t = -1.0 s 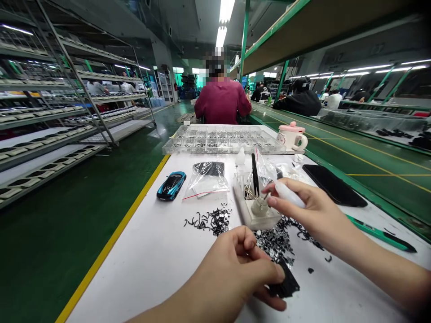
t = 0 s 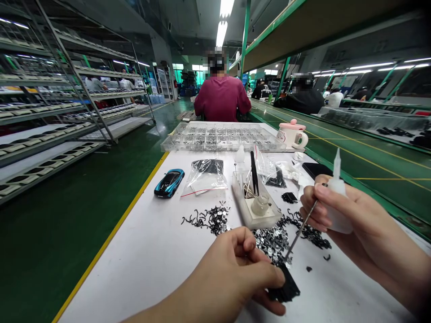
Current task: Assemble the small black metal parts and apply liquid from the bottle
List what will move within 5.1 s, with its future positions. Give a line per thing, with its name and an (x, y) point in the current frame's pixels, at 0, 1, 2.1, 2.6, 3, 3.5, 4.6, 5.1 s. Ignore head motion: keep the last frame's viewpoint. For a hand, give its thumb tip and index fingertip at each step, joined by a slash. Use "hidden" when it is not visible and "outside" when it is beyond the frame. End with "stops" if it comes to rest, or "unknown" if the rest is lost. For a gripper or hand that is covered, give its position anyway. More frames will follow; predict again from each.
black and silver model assembly: (285, 284) (284, 282) (286, 278) (275, 251) (281, 253) (281, 253) (279, 256) (281, 245)
translucent white squeeze bottle: (339, 205) (337, 205) (290, 186) (273, 167) stops
thin metal rod with dark knob: (304, 224) (302, 225) (270, 190) stops
left hand: (283, 278)/(250, 251) (285, 276)/(251, 250) (284, 271)/(248, 251) (258, 257)/(256, 269) unknown
right hand: (311, 188)/(324, 209) (307, 189)/(319, 212) (285, 188)/(277, 181) (303, 201)/(304, 192) (281, 267)/(276, 250) (295, 266)/(295, 250) (297, 251)/(297, 255) (301, 260)/(288, 254)

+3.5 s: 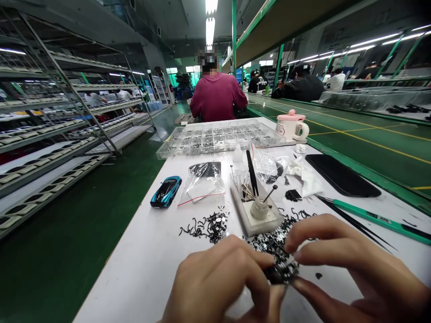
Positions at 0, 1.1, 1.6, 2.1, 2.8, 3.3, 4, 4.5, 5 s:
black and silver model assembly: (280, 272) (279, 274) (280, 261) (264, 253) (273, 268) (282, 279) stops
translucent white squeeze bottle: (267, 169) (267, 169) (267, 169) (267, 169) (355, 206) (391, 294) (383, 295) (385, 294) (390, 304)
left hand: (272, 276)/(251, 314) (271, 279)/(251, 301) (304, 312)/(267, 257) (268, 264)/(271, 237) (275, 289)/(285, 246) (292, 305)/(292, 250) (293, 309)/(294, 257) stops
right hand: (298, 285)/(295, 270) (300, 266)/(299, 274) (305, 275)/(288, 273) (297, 206)/(318, 168) (316, 208)/(314, 184) (365, 307)/(344, 294) (370, 293)/(338, 291) (370, 298)/(342, 286) (375, 314)/(336, 291)

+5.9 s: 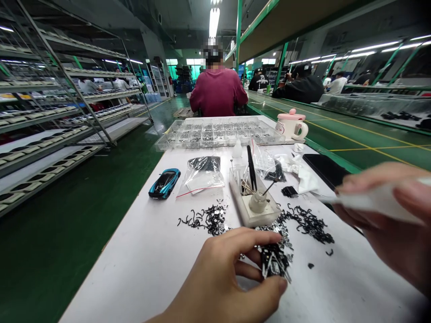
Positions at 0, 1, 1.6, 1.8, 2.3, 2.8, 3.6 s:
black and silver model assembly: (275, 261) (257, 229) (255, 226) (254, 225) (254, 224) (251, 216) (260, 226)
thin metal rod with dark knob: (268, 188) hidden (299, 227) (287, 230) (306, 209) (264, 187) (264, 187)
left hand: (286, 284)/(286, 240) (271, 236)/(260, 207) (267, 236)/(256, 204) (266, 237)/(256, 204) (263, 236)/(255, 203) (262, 226)/(251, 197) (265, 235)/(254, 201)

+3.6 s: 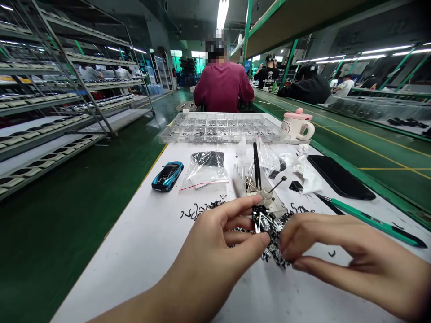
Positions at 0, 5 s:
black and silver model assembly: (267, 223) (287, 252)
left hand: (273, 232)/(260, 198) (265, 259)/(288, 232)

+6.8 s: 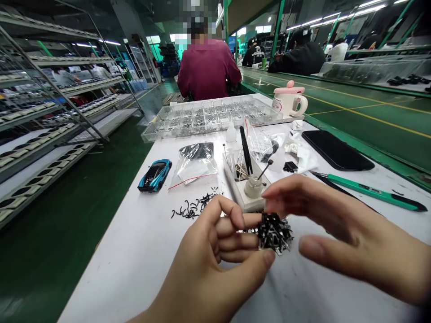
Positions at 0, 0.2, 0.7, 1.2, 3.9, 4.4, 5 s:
black and silver model assembly: (273, 232) (272, 230) (270, 235) (268, 237) hidden (255, 249) (246, 237)
left hand: (277, 255)/(239, 235) (273, 248)/(233, 231) (281, 251)/(249, 229) (269, 246)/(245, 236) unknown
right hand: (285, 252)/(267, 203) (277, 267)/(264, 210) (280, 253)/(267, 227) (272, 250)/(262, 231) (294, 146)/(294, 142) (274, 264)/(250, 238) (301, 200)/(296, 207)

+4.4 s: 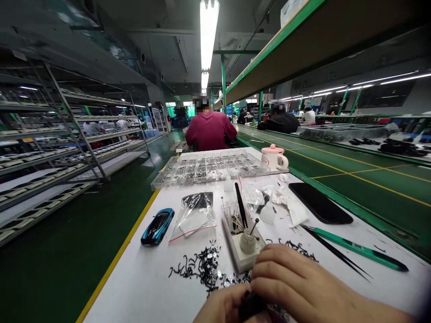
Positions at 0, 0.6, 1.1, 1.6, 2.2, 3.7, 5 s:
black and silver model assembly: (252, 305) (246, 297) (258, 290) (260, 291) (248, 294) (266, 305) (269, 307)
small curved black part: hidden hidden hidden (282, 273) (272, 309) hidden hidden
right hand: (266, 319)/(248, 294) (299, 258)/(296, 266) (296, 248)/(300, 256) (283, 270)/(291, 283) (275, 307)/(277, 317) (276, 319)/outside (282, 311)/outside

